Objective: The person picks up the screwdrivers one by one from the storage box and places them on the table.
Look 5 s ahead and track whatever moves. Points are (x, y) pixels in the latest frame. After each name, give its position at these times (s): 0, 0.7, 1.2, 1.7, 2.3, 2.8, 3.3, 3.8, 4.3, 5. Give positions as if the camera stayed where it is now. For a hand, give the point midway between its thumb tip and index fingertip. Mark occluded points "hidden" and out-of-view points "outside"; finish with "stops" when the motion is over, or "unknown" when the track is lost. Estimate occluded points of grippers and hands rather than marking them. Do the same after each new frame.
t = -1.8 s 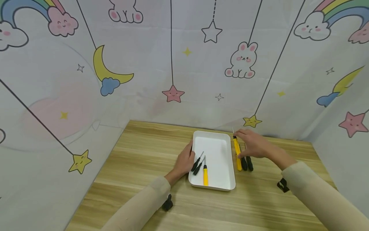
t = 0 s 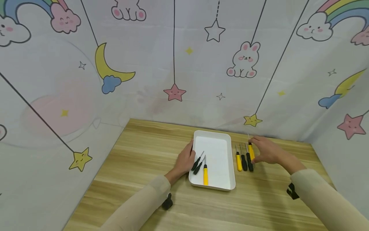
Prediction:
yellow-handled screwdriver: (251, 151) (253, 156) (256, 159) stops
right hand: (244, 151) (247, 155) (248, 159) (248, 159) (248, 160) (248, 158) (245, 152) (239, 151) (233, 148) (232, 140)

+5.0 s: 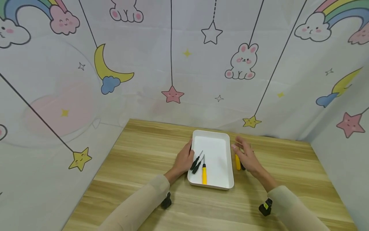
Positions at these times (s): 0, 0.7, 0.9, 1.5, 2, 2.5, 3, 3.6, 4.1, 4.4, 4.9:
left hand: (189, 143) (189, 143) (189, 143) (189, 143) (194, 143) (204, 152) (204, 166) (202, 174) stops
right hand: (230, 141) (226, 148) stops

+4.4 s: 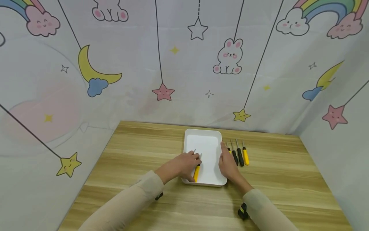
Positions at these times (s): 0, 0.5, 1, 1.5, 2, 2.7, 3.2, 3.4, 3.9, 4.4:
yellow-handled screwdriver: (197, 173) (198, 170) (199, 168) (198, 158) (195, 156) (187, 151) (181, 148) (180, 147) (177, 148) (176, 154)
left hand: (194, 172) (196, 170) (198, 167) (197, 157) (194, 155) (186, 150) (180, 147) (179, 147) (176, 148) (175, 154)

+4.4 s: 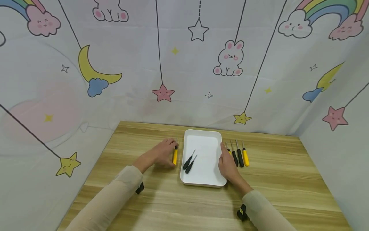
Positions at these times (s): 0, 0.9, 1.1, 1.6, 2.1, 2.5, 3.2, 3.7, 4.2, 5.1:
left hand: (175, 155) (175, 157) (175, 157) (175, 156) (177, 151) (185, 150) (189, 159) (190, 164) (189, 167) (190, 169)

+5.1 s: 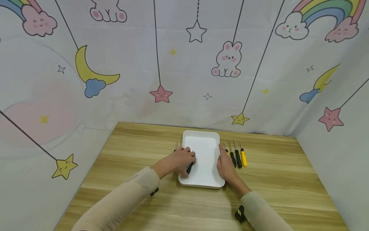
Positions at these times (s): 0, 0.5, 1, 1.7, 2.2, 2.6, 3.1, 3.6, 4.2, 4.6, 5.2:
black-handled screwdriver: (190, 168) (190, 170) (190, 165) (185, 156) (179, 153) (171, 156) (165, 160) (163, 161) (162, 161) (162, 160) (162, 165)
left hand: (188, 170) (189, 170) (189, 165) (184, 156) (178, 153) (170, 157) (164, 160) (163, 161) (162, 161) (162, 160) (172, 152)

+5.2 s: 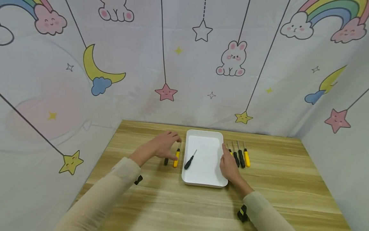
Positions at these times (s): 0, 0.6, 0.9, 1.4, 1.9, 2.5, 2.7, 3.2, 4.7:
black-handled screwdriver: (189, 163) (189, 163) (189, 163) (190, 161) (190, 162) (191, 161) (191, 161) (191, 161) (180, 144)
left hand: (176, 150) (186, 154) (188, 155) (189, 158) (189, 161) (189, 162) (189, 162) (189, 161) (180, 143)

